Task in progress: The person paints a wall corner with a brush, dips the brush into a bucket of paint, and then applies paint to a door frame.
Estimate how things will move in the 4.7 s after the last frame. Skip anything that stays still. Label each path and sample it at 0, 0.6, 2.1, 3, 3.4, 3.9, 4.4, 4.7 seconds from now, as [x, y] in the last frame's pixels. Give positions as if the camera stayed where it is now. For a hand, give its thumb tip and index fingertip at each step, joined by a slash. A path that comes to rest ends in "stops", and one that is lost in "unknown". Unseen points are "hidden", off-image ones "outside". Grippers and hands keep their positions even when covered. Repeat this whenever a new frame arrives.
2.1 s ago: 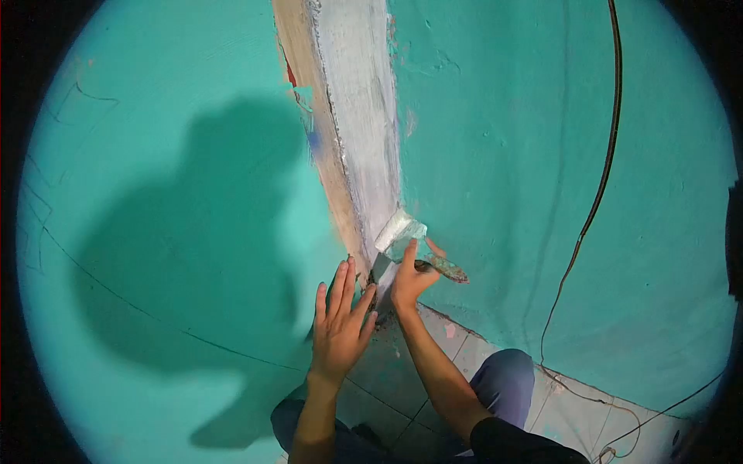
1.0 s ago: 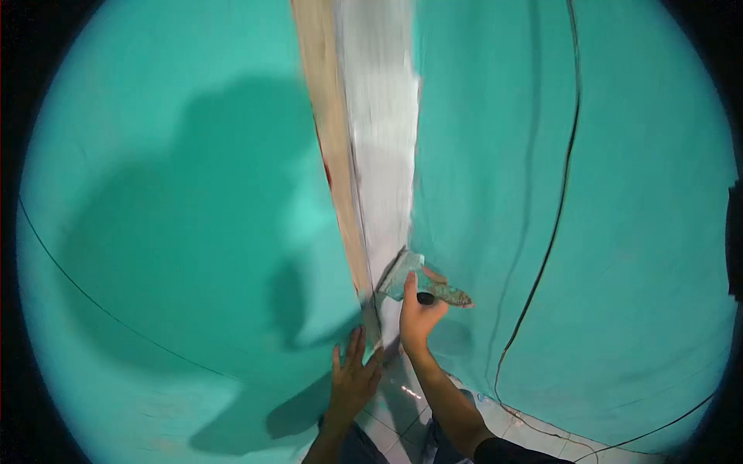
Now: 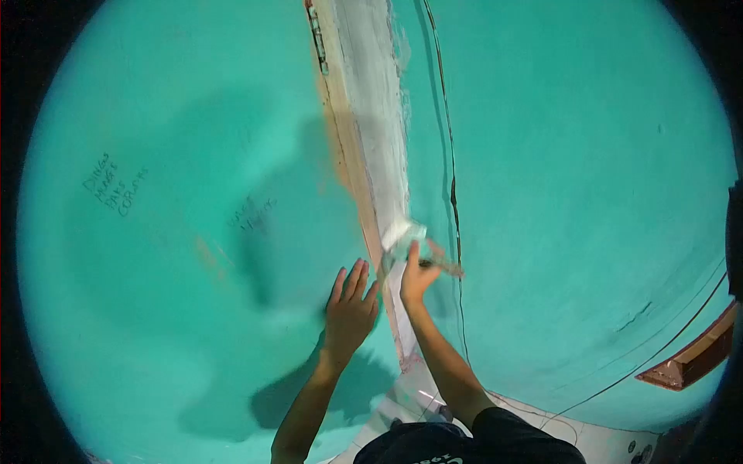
paint brush with green stains: [418, 248] [410, 254] [424, 274] [424, 266] [434, 172] [425, 248] [441, 172] [426, 244]
left hand: [378, 277]/[375, 263] [380, 291]/[377, 276] [378, 292]/[378, 279] [382, 277]/[379, 257] [385, 280]/[380, 260] [385, 283]/[383, 262] [385, 282]/[381, 263] [380, 298]/[376, 279]
right hand: [411, 227]/[420, 225] [404, 250]/[414, 247] [421, 266]/[429, 261] [422, 259]/[430, 255] [424, 161]/[431, 156] [423, 242]/[432, 237] [434, 166]/[443, 159] [422, 235]/[430, 229]

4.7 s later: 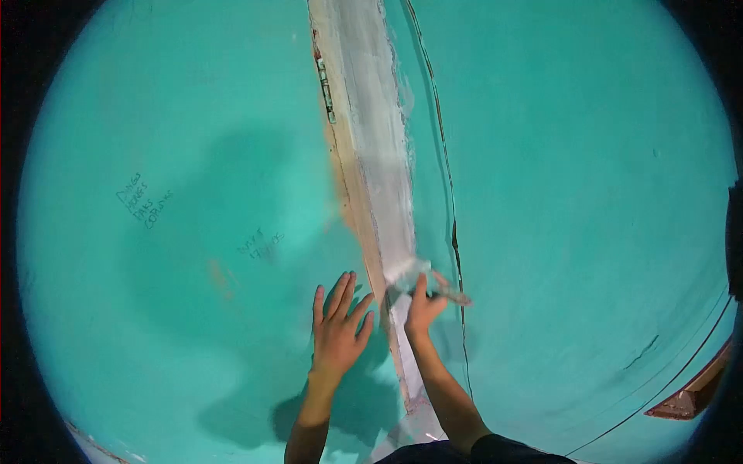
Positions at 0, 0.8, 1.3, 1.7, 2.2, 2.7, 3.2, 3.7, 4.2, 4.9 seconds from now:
paint brush with green stains: [425, 282] outside outside hidden hidden hidden outside outside outside outside
left hand: [371, 314]/[369, 296] outside outside outside unknown
right hand: [421, 273]/[430, 269] outside outside unknown

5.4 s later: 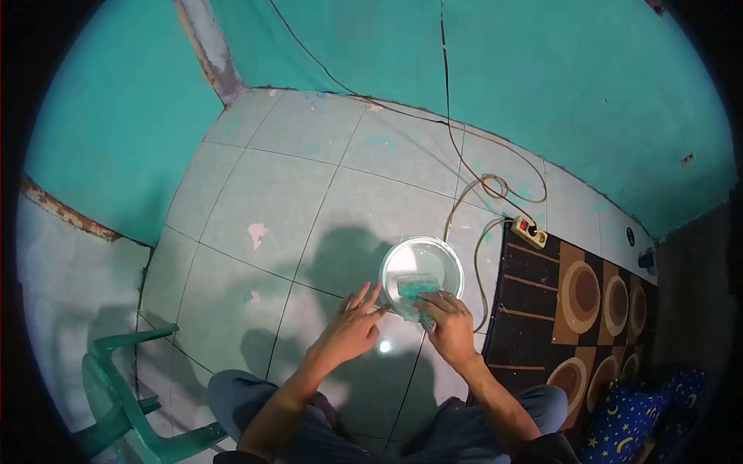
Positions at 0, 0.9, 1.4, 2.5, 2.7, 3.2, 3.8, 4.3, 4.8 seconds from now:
paint brush with green stains: [421, 298] [433, 317] [437, 310] [431, 312] [424, 319] stops
left hand: [373, 325]/[384, 301] [404, 317]/[413, 308] [399, 321]/[405, 291] [393, 329]/[391, 300] [394, 327]/[391, 296] [392, 330]/[388, 297] [390, 328]/[387, 297] [391, 330]/[387, 299] [393, 323]/[391, 294]
right hand: [431, 317]/[419, 301] [437, 348]/[426, 334] [439, 333]/[427, 314] [433, 326]/[418, 305] [426, 328]/[411, 308] stops

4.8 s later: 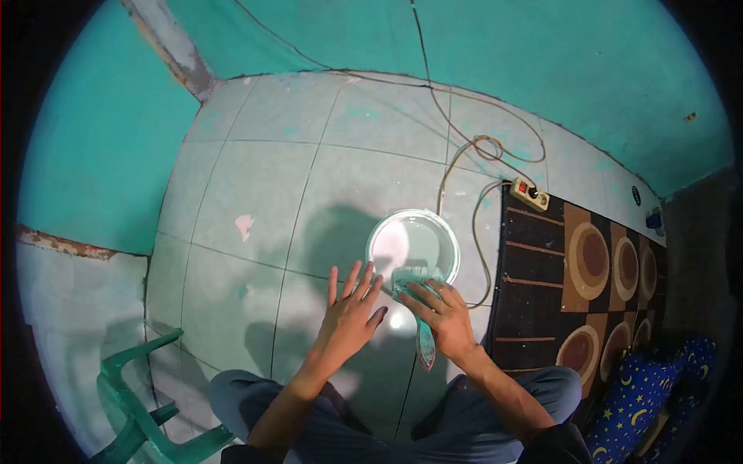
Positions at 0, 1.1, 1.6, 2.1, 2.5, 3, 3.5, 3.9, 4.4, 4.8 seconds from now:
paint brush with green stains: [418, 302] hidden hidden hidden hidden [188, 41] [203, 60] [208, 65] [199, 57] [216, 79]

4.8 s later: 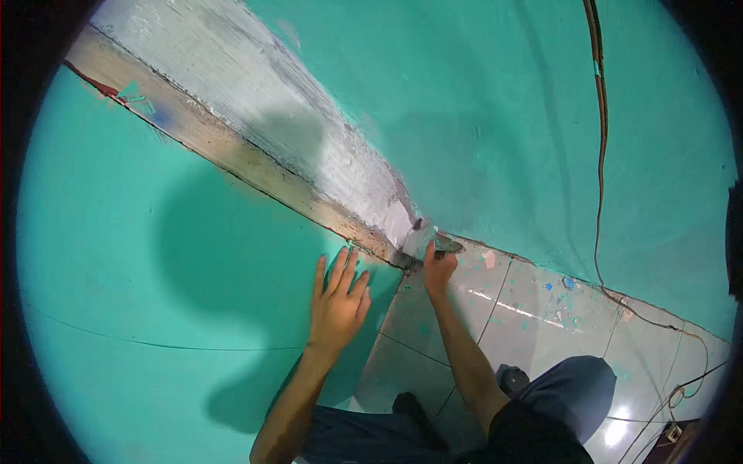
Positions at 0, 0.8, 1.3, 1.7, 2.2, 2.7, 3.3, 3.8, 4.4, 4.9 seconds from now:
paint brush with green stains: [431, 242] [418, 234] [429, 244] [395, 198] [432, 240] [426, 220] [410, 195] [415, 223] [418, 246] [375, 193]
right hand: [428, 235]/[433, 235] [414, 233]/[417, 231] [429, 238]/[432, 234] [384, 192]/[394, 184] [428, 235]/[429, 234] [427, 219]/[432, 215] [405, 196]/[411, 189] [410, 224]/[415, 222] [413, 247]/[413, 242] [375, 208]/[375, 201]

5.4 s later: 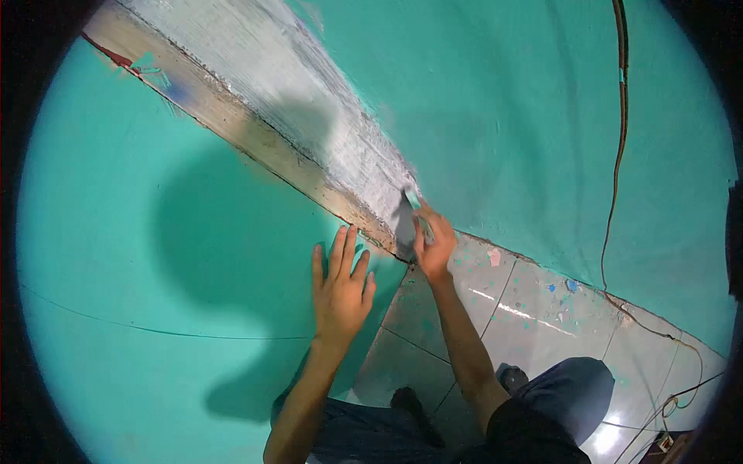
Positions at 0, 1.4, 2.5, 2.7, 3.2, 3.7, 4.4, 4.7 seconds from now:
paint brush with green stains: [419, 215] [430, 231] [418, 185] [438, 229] [400, 148] [440, 227] [438, 247] [429, 224]
right hand: [419, 228]/[418, 211] [426, 226]/[430, 225] [420, 185]/[428, 181] [437, 225]/[444, 224] [393, 141]/[408, 138] [438, 222]/[443, 222] [433, 243]/[438, 242] [431, 219]/[434, 219]

